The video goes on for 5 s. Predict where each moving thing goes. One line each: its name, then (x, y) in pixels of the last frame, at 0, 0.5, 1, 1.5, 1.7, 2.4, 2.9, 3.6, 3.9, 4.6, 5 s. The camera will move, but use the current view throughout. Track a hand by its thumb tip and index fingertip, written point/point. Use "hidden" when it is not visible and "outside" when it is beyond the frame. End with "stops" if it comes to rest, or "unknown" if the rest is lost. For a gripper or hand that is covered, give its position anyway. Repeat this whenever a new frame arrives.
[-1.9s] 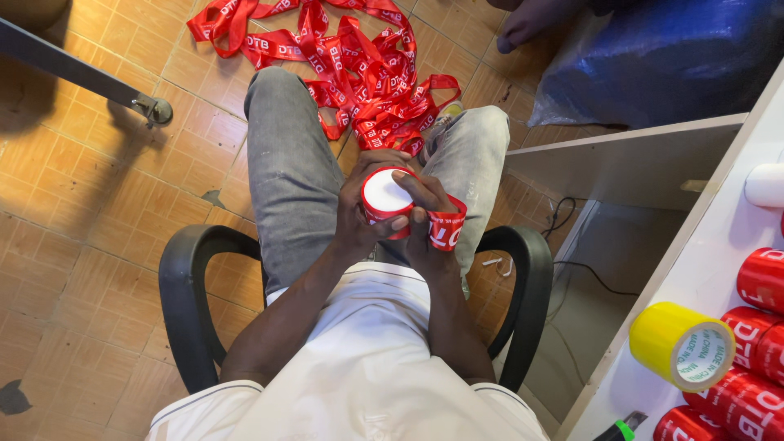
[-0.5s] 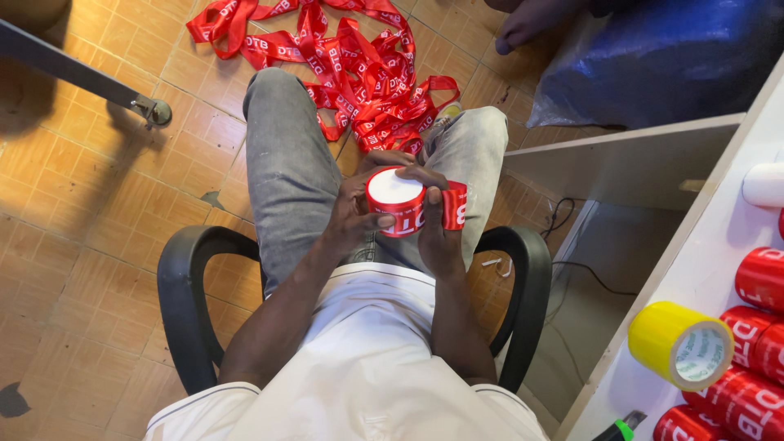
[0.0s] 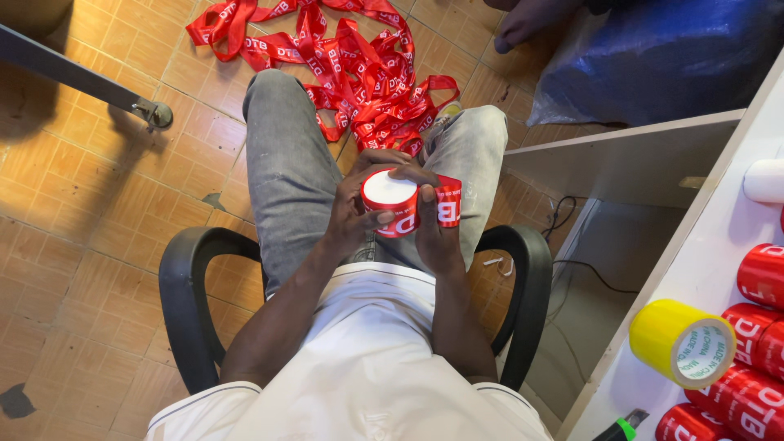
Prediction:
roll of red DTB ribbon on a white core: (391, 198) (391, 192) (387, 207) (389, 196) (391, 204) (399, 194) (400, 198) (408, 191) (397, 200) (377, 198) (383, 204)
left hand: (392, 219)/(408, 170) (403, 216)/(405, 165) (388, 240)/(409, 182) (402, 226)/(406, 171) (393, 241)/(414, 178) (399, 234)/(412, 168) (403, 224)/(398, 151) (414, 224)/(389, 156) (418, 237)/(399, 172) (404, 229)/(393, 176) (406, 237)/(400, 177)
right hand: (429, 189)/(396, 169) (411, 203)/(403, 169) (429, 202)/(395, 176) (416, 204)/(400, 173) (434, 197)/(400, 178) (413, 203)/(406, 168) (441, 194)/(403, 172) (441, 208)/(419, 167) (420, 232)/(406, 178) (410, 218)/(385, 177) (419, 205)/(397, 175)

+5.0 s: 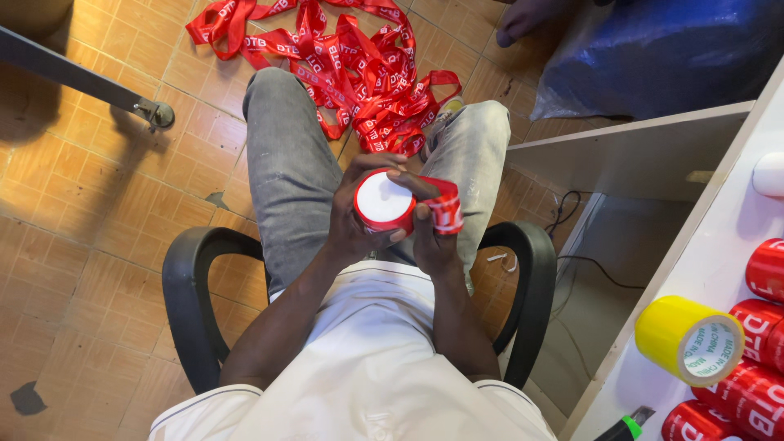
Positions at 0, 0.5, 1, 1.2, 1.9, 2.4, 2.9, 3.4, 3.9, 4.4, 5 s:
roll of red DTB ribbon on a white core: (385, 202) (399, 199) (415, 208) (417, 181) (420, 141) (428, 150) (415, 169) (405, 173) (405, 158) (397, 160) (414, 154)
left hand: (408, 236)/(402, 175) (418, 239)/(421, 176) (418, 254)/(431, 173) (415, 226)/(424, 138) (424, 193)/(428, 102) (430, 186)/(431, 120) (411, 201)/(439, 143) (416, 206)/(432, 148) (421, 180)/(422, 136) (417, 182)/(418, 136) (424, 194)/(402, 117)
right hand: (421, 203)/(399, 173) (441, 208)/(413, 175) (473, 203)/(433, 166) (465, 202)/(434, 150) (456, 156)/(432, 114) (469, 156)/(439, 127) (464, 161)/(423, 139) (454, 165)/(411, 140) (422, 157)/(420, 129) (434, 152)/(418, 120) (450, 162)/(430, 123)

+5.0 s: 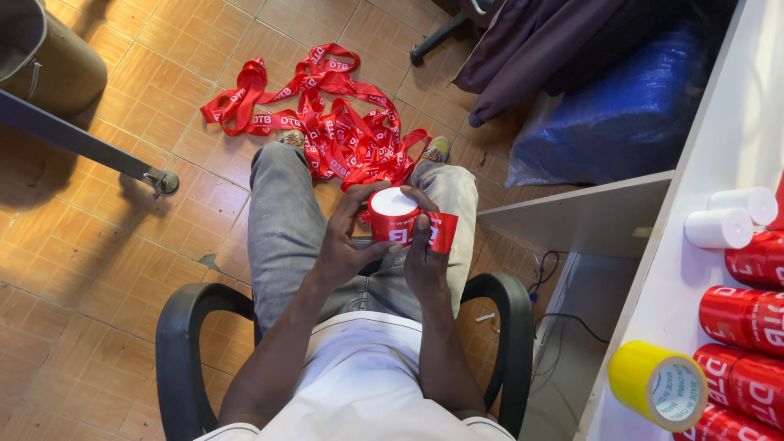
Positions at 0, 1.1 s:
roll of red DTB ribbon on a white core: (394, 214) (383, 232)
left hand: (403, 247)/(384, 185) (392, 267)/(400, 210)
right hand: (425, 220)/(408, 189) (419, 217)/(391, 198)

